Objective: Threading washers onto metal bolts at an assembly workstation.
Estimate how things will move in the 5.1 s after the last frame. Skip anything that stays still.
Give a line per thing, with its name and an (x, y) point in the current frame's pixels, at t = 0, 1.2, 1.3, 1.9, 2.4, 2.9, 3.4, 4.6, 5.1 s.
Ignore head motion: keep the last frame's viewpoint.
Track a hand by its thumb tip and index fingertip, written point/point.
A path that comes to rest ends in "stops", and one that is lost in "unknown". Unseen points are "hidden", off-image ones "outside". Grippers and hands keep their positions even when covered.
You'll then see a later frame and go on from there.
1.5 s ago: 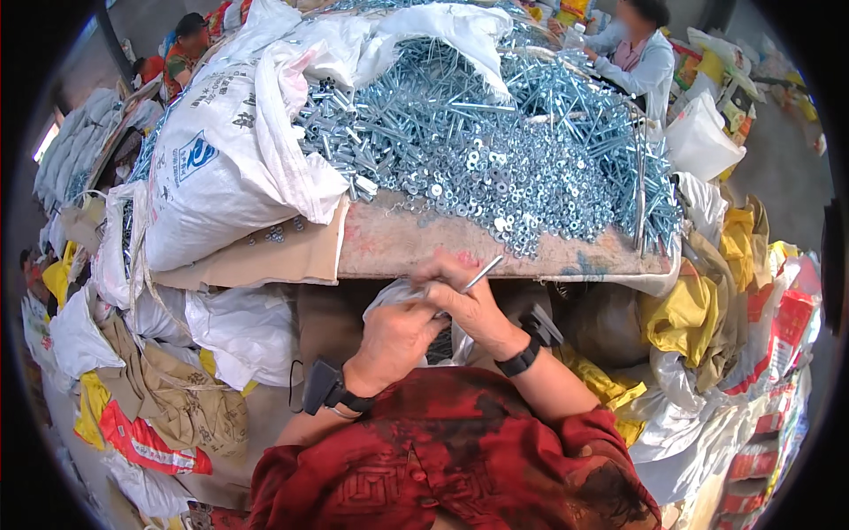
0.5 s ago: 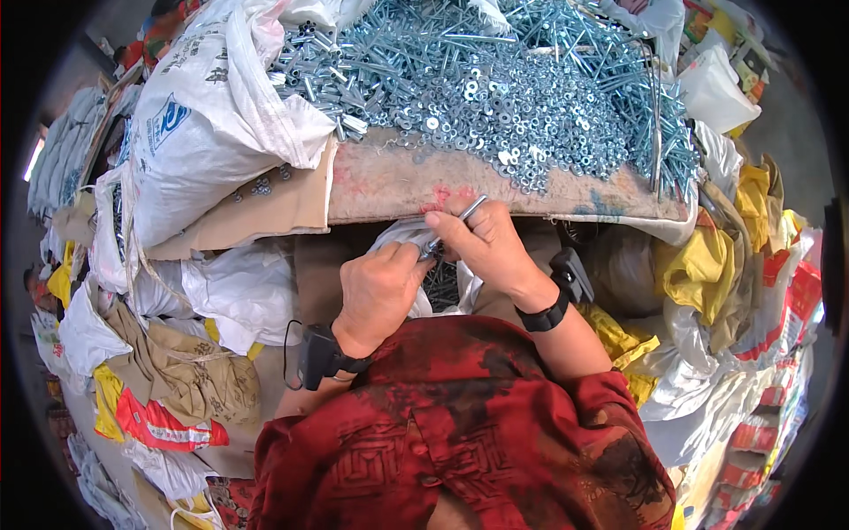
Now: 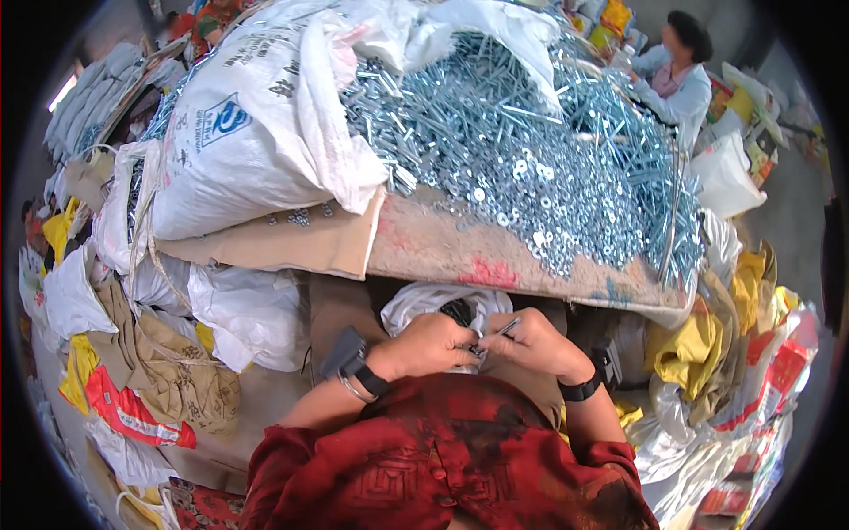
long silver bolt: hidden hidden hidden hidden (518, 244) (492, 310) (483, 320) (409, 280) (389, 276)
handful of short metal sleeves: hidden (395, 214) (398, 237) (407, 249) (415, 275) (425, 301) (430, 301) hidden hidden
left hand: (472, 366)/(474, 352) (384, 194)/(402, 196) (390, 204)/(402, 206) (414, 222)/(423, 218) (412, 251)/(431, 235) (424, 265)/(449, 258) (430, 261)/(441, 263) (431, 310)/(431, 314) (410, 297)/(412, 305)
right hand: (483, 347)/(495, 344) (407, 203)/(432, 197) (432, 168)/(452, 167) (510, 163)/(511, 165) (508, 244)/(515, 242) (512, 333)/(514, 325) (506, 340)/(507, 331) (507, 216)/(496, 208) (482, 217)/(484, 211)

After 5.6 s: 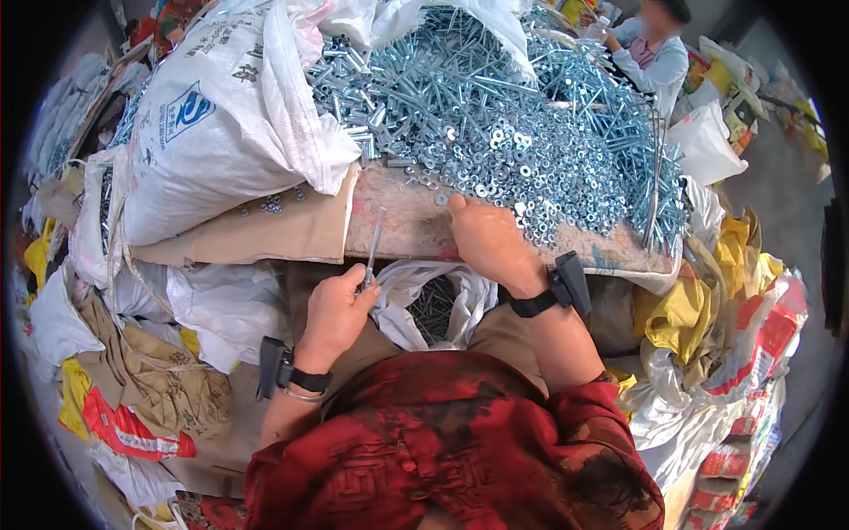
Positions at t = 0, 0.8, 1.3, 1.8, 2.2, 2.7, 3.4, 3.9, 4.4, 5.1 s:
long silver bolt: (371, 254) (419, 276) (356, 245) (364, 245) (437, 272) (469, 265) (463, 251) (487, 279) hidden hidden
handful of short metal sleeves: hidden hidden hidden hidden hidden hidden hidden hidden (414, 302) (390, 295)
left hand: (380, 287)/(372, 292) (395, 300)/(387, 295) (368, 286)/(367, 293) (375, 288)/(368, 296) (417, 308)/(412, 303) (463, 317)/(457, 318) (444, 297)/(435, 297) (464, 315)/(457, 308) (430, 308)/(435, 299) (401, 273)/(405, 281)
right hand: (462, 219)/(463, 215) (450, 255)/(444, 258) (408, 180)/(414, 175) (405, 165)/(408, 162) (468, 245)/(462, 240) (468, 295)/(462, 291) (504, 235)/(468, 245) (474, 280)/(487, 293) (483, 166)/(491, 166) (479, 202)/(484, 196)

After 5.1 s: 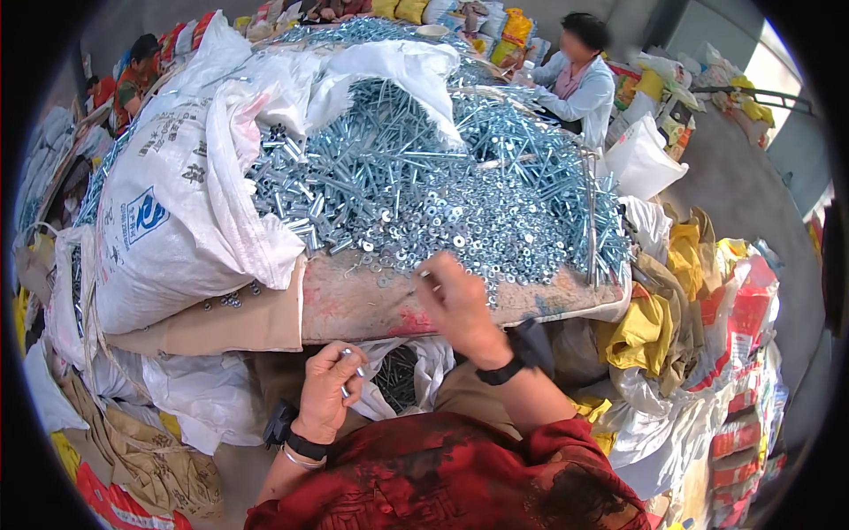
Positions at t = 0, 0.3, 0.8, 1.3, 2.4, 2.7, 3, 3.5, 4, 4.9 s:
long silver bolt: (430, 278) (393, 296) (411, 370) (373, 334) hidden hidden (312, 356) (375, 348) (352, 347) (339, 324)
handful of short metal sleeves: (350, 375) (328, 369) (354, 370) hidden hidden hidden hidden hidden hidden hidden
left hand: (357, 355)/(362, 361) (315, 340)/(333, 339) (337, 337)/(359, 338) (386, 343)/(399, 341) outside outside (337, 374)/(347, 386) (395, 374)/(396, 382) (372, 369)/(369, 377) (355, 344)/(353, 352)
right hand: (418, 281)/(422, 275) (406, 324)/(412, 312) (442, 390)/(436, 376) (363, 379)/(370, 334) (478, 305)/(467, 316) (447, 289)/(443, 292) (420, 289)/(407, 275) (423, 276)/(417, 272) (400, 288)/(402, 278) (391, 291)/(398, 284)

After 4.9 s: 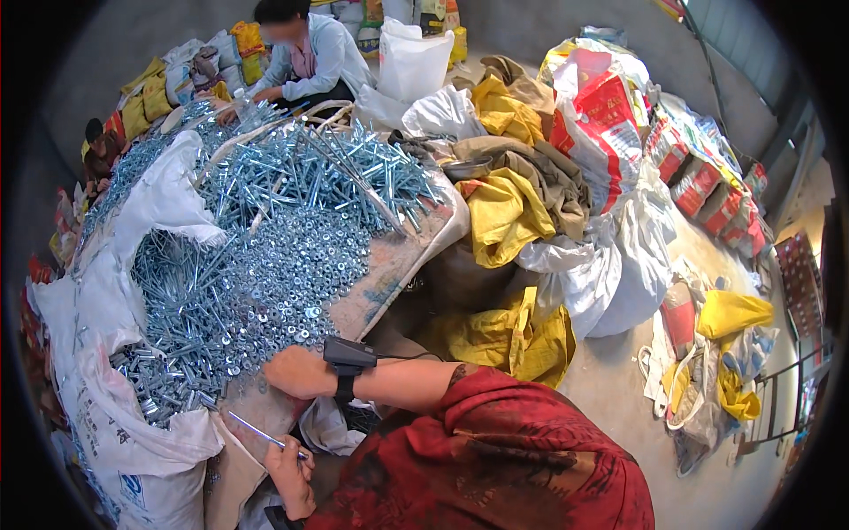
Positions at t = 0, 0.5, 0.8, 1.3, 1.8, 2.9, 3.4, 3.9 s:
long silver bolt: (268, 436) (278, 427) (282, 426) (294, 424) (297, 431) (293, 420) (274, 399) (278, 409)
left hand: (289, 438)/(293, 444) (297, 444)/(297, 450) (305, 447)/(301, 454) (311, 444)/(303, 448) (306, 449)/(299, 453) (314, 433)/(310, 431) (306, 426)/(310, 433) (308, 434)/(313, 445)
right hand: (279, 378)/(279, 369) (275, 388)/(275, 381) (279, 379)/(276, 371) (281, 403)/(288, 399) (286, 411)/(295, 411) (305, 438)/(303, 427) (289, 362)/(280, 359) (279, 360)/(275, 358)

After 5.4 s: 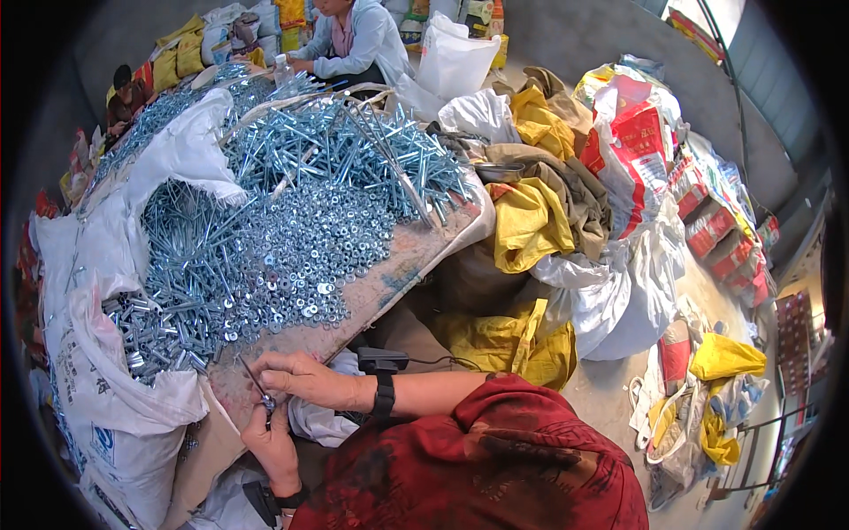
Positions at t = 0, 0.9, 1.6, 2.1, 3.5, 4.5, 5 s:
long silver bolt: (256, 382) (311, 409) (296, 402) hidden hidden hidden hidden
left hand: (275, 403)/(276, 408) (315, 422)/(319, 415) (292, 410)/(303, 406) (240, 385)/(246, 384) unknown
right hand: (267, 370)/(255, 376) (311, 406)/(327, 405) (305, 412)/(299, 391) (304, 408)/(299, 391) (268, 367)/(269, 363) (223, 343)/(213, 318) (247, 335)/(225, 318)

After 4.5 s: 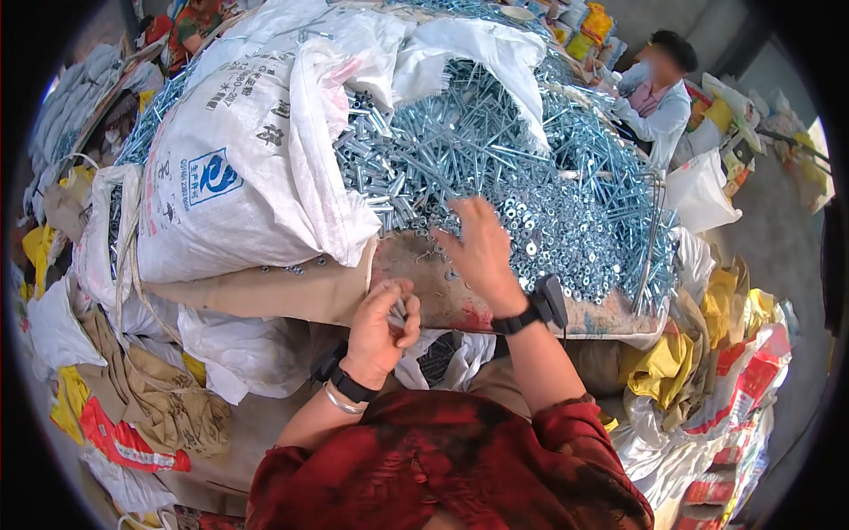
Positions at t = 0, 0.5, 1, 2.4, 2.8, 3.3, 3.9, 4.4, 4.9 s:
long silver bolt: hidden hidden hidden hidden hidden hidden (526, 306) (518, 328) (531, 322)
handful of short metal sleeves: (397, 311) (401, 303) hidden (405, 300) (417, 307) (404, 313) (427, 334) (437, 340) (439, 330)
left hand: (393, 284)/(408, 287) (416, 273)/(418, 272) (388, 173)/(385, 163) (412, 266)/(416, 266) (419, 275)/(428, 275) (406, 290)/(418, 292) (426, 304)/(445, 313) (444, 306)/(459, 306) (464, 338)/(469, 318)
right hand: (440, 232)/(454, 206) (457, 246)/(456, 216) (482, 268)/(483, 255) (465, 291)/(468, 286) (462, 281)/(471, 273) (469, 215)/(475, 211) (561, 305)/(556, 301) (570, 339)/(559, 327) (599, 324)/(590, 313)

